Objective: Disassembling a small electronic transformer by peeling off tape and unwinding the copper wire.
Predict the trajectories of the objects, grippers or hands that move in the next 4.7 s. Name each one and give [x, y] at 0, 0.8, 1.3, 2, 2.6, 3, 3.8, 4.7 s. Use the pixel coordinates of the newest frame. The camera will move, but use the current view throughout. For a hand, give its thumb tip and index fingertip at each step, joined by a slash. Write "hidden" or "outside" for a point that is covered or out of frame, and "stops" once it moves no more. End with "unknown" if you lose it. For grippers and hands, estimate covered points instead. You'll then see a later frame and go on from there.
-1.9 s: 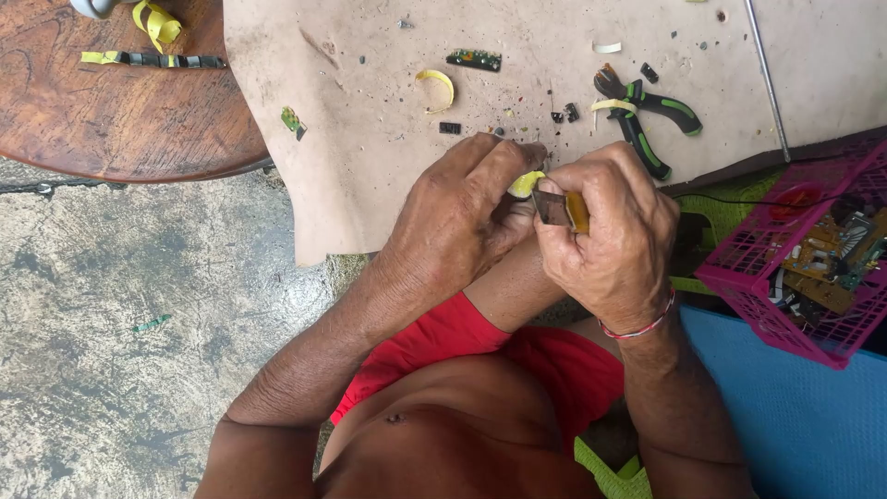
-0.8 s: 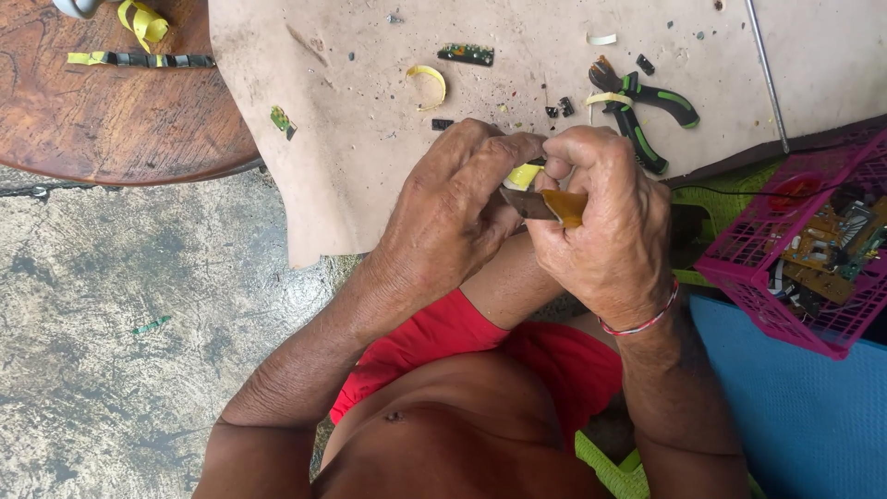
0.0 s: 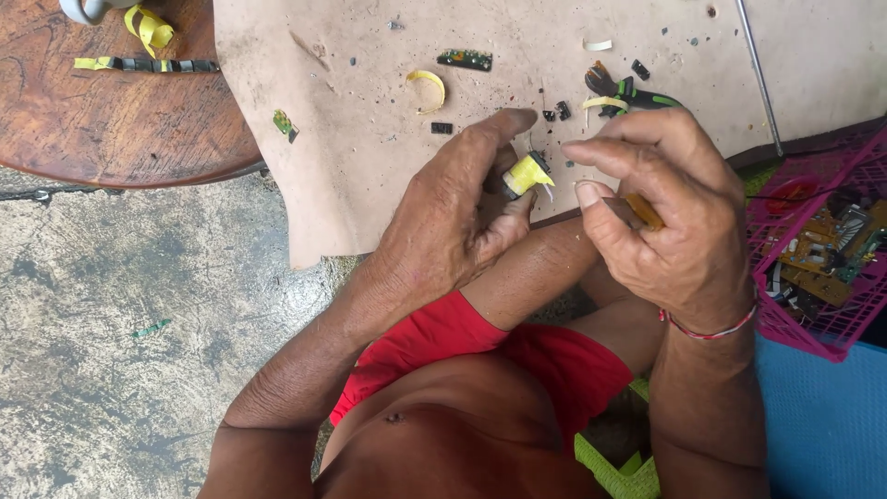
small yellow-taped transformer: [521, 177] [539, 206] [564, 232] [566, 222] [565, 224] [559, 216] [564, 204] [529, 172]
yellow utility knife: [638, 211] [623, 248] [640, 217] [635, 239] [686, 201] [666, 210] [736, 152] [608, 222]
short yellow tape strip: [538, 173] [554, 207] [581, 210] [583, 206] [599, 196] [584, 188] [632, 144] [545, 51]
left hand: [526, 196]/[529, 122] [543, 227]/[544, 193] [557, 249]/[577, 216] [566, 208]/[558, 188] [560, 243]/[576, 199] [567, 197]/[583, 176] [566, 219]/[568, 196] [522, 181]/[519, 156]
right hand: [594, 173]/[573, 147] [561, 223]/[556, 205] [601, 194]/[599, 200] [605, 203]/[604, 202] [631, 171]/[620, 180] [618, 175]/[610, 176] [680, 110]/[670, 121] [547, 186]/[566, 180]

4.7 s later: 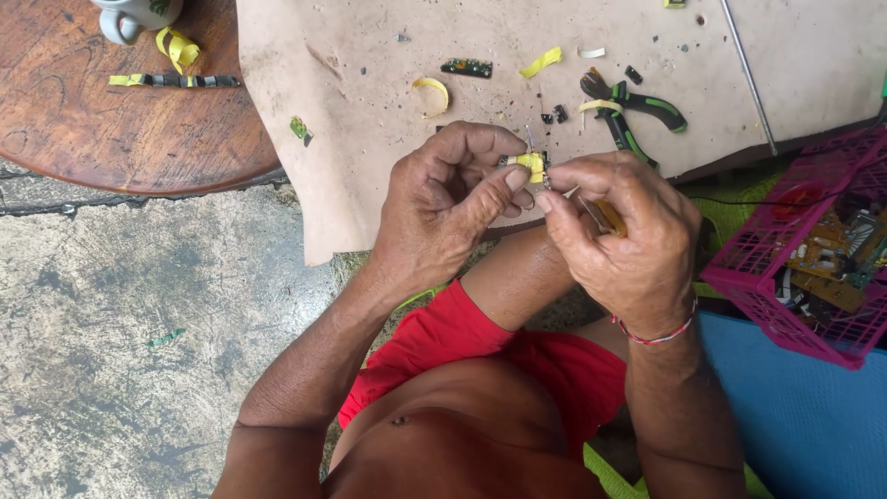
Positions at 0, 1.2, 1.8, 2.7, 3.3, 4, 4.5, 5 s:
small yellow-taped transformer: [528, 168] [509, 151] [505, 143] [509, 158] [509, 165] [506, 167] [512, 156] [511, 151]
yellow utility knife: [604, 215] [659, 131] [625, 141] [584, 177] [554, 190] [537, 186] [587, 183] [564, 188]
left hand: [521, 176]/[519, 154] [507, 172]/[507, 142] [494, 158]/[501, 152] [519, 191]/[511, 130] [522, 201]/[502, 139] [513, 203]/[504, 147] [518, 186]/[512, 155] [514, 182]/[512, 133]
right hand: [547, 182]/[564, 176] [635, 131]/[660, 94] [569, 134]/[559, 114] [541, 189]/[578, 109] [551, 205]/[546, 151] [542, 198]/[524, 152] [575, 168]/[534, 149] [560, 208]/[569, 146]

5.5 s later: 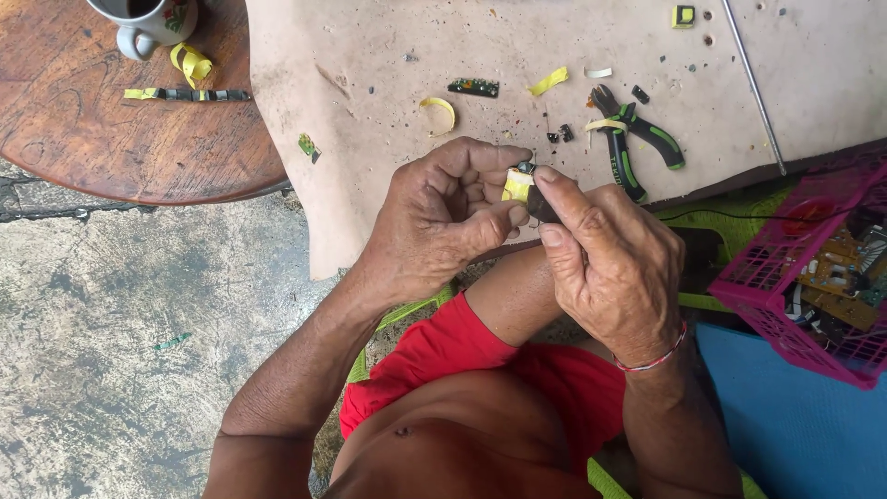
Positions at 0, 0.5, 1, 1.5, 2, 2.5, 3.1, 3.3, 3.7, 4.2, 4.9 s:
small yellow-taped transformer: [518, 183] [519, 224] [532, 185] [534, 189] [542, 204] [540, 194] [544, 182] [547, 184] [545, 191] [547, 195] [537, 189]
yellow utility knife: [547, 208] [676, 179] [561, 212] [565, 212] [569, 219] [635, 199] [581, 234] [582, 231] [573, 223] [583, 226] [591, 227]
left hand: [519, 216]/[526, 164] [521, 256]/[525, 229] [526, 209]/[547, 157] [534, 213]/[552, 172] [551, 232]/[551, 174] [541, 215]/[540, 189] [534, 205]/[514, 205] [540, 208]/[519, 186] [554, 215]/[532, 175] [544, 218]/[538, 175] [545, 211]/[536, 172]
right hand: [549, 224]/[546, 173] [680, 194]/[691, 138] [562, 229]/[559, 173] [570, 227]/[561, 173] [576, 222]/[563, 185] [640, 217]/[643, 159] [564, 239]/[580, 186] [569, 244]/[582, 188] [573, 238]/[576, 188] [596, 242]/[580, 188] [608, 245]/[587, 187]

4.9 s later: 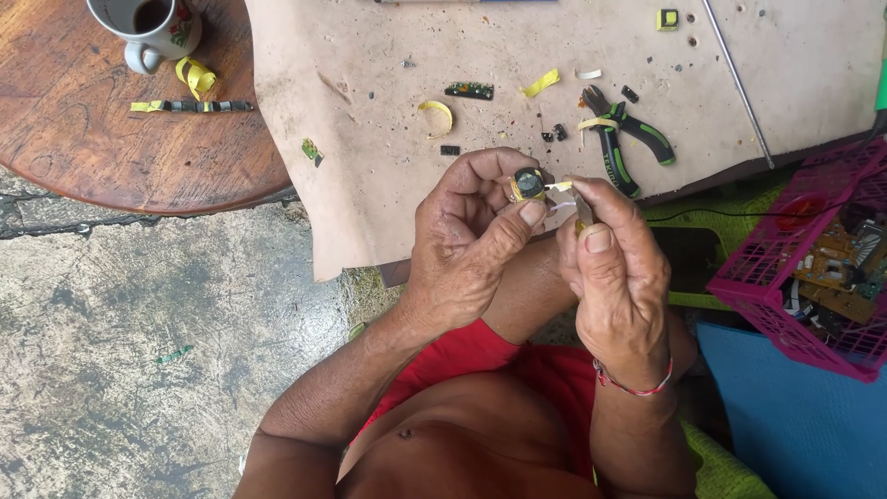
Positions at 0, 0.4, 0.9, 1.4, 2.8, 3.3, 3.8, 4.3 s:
small yellow-taped transformer: [528, 186] [508, 180] [525, 181] [523, 194] [519, 198] [516, 165] [528, 179] [528, 193]
yellow utility knife: [582, 222] [626, 222] [558, 218] [555, 213] [582, 223] [573, 221] [567, 212] [556, 216]
tiny pale tape scrap: [560, 186] [615, 172] [498, 106] stops
left hand: [536, 207]/[527, 170] [509, 198]/[518, 168] [517, 191]/[542, 154] [512, 194]/[536, 168] [508, 197]/[525, 173] [513, 187]/[512, 141] [528, 198]/[522, 173] [533, 211]/[516, 194]
right hand: [598, 237]/[577, 184] [649, 222]/[624, 170] [555, 230]/[551, 173] [559, 228]/[550, 175] [583, 241]/[584, 187] [574, 240]/[570, 177] [566, 229]/[572, 174] [559, 231]/[559, 188]

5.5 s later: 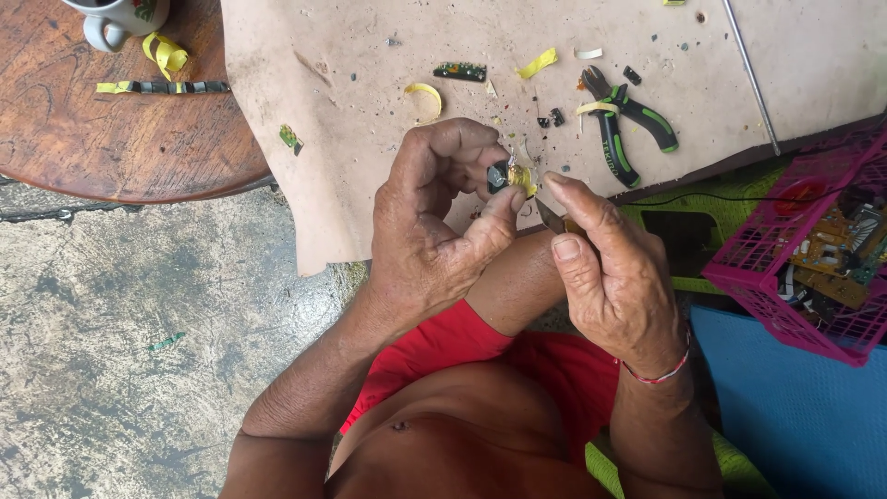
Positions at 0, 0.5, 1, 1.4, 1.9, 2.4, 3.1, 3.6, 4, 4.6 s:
small yellow-taped transformer: [509, 177] [516, 178] [531, 198] [516, 169] [517, 174] [519, 170] [534, 156] [515, 147] [498, 137] [504, 153]
yellow utility knife: [561, 222] [559, 216] [580, 195] [578, 199] [583, 198] [610, 187] [652, 153] [668, 158] [667, 174] [716, 160]
long yellow tape strip: [528, 184] [529, 180] [553, 174] [542, 175] [551, 174] [562, 155] [595, 128] [596, 126] [586, 132] [623, 122]
left hand: [517, 194]/[486, 147] [526, 198]/[504, 167] [538, 204]/[529, 188] [522, 192]/[498, 120] [540, 201]/[522, 156] [536, 198]/[531, 146] [536, 177]/[533, 131] [530, 172]/[501, 107] [532, 158]/[509, 110] [526, 186]/[502, 130]
right hand: [560, 241]/[556, 180] [563, 232]/[551, 178] [585, 212]/[575, 164] [586, 220]/[567, 166] [589, 219]/[578, 163] [614, 206]/[603, 150] [655, 172]/[655, 112] [671, 177]/[673, 114] [671, 194]/[675, 132] [719, 178]/[730, 105]

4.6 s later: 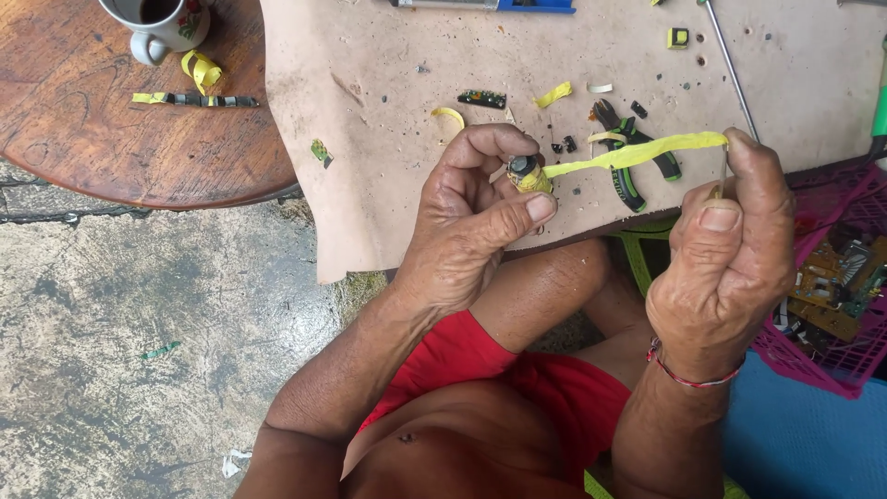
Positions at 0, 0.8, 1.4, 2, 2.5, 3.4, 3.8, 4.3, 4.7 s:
small yellow-taped transformer: [528, 175] [520, 155] [524, 155] [523, 173] [520, 165] [544, 177] [544, 183] [551, 168] [555, 179]
yellow utility knife: [719, 190] [703, 206] [748, 170] [798, 152] [804, 124] [639, 199] [638, 209] [638, 209] [641, 227]
long yellow tape strip: [636, 152] [616, 161] [650, 136] [678, 139] [678, 129] [564, 142] [571, 177] [576, 167] [582, 175]
left hand: [548, 206]/[526, 155] [537, 177]/[533, 129] [538, 178]/[530, 126] [516, 189]/[528, 135] [519, 183]/[524, 138] [561, 208]/[539, 155] [557, 215]/[547, 165] [547, 202]/[523, 142] [565, 204]/[561, 145]
right hand: [722, 205]/[731, 142] [706, 225]/[714, 166] [756, 185]/[763, 124] [800, 170]/[819, 106] [806, 150]/[819, 82] [587, 191]/[578, 153] [572, 188]/[587, 172] [581, 182]/[610, 165] [591, 200]/[617, 181]

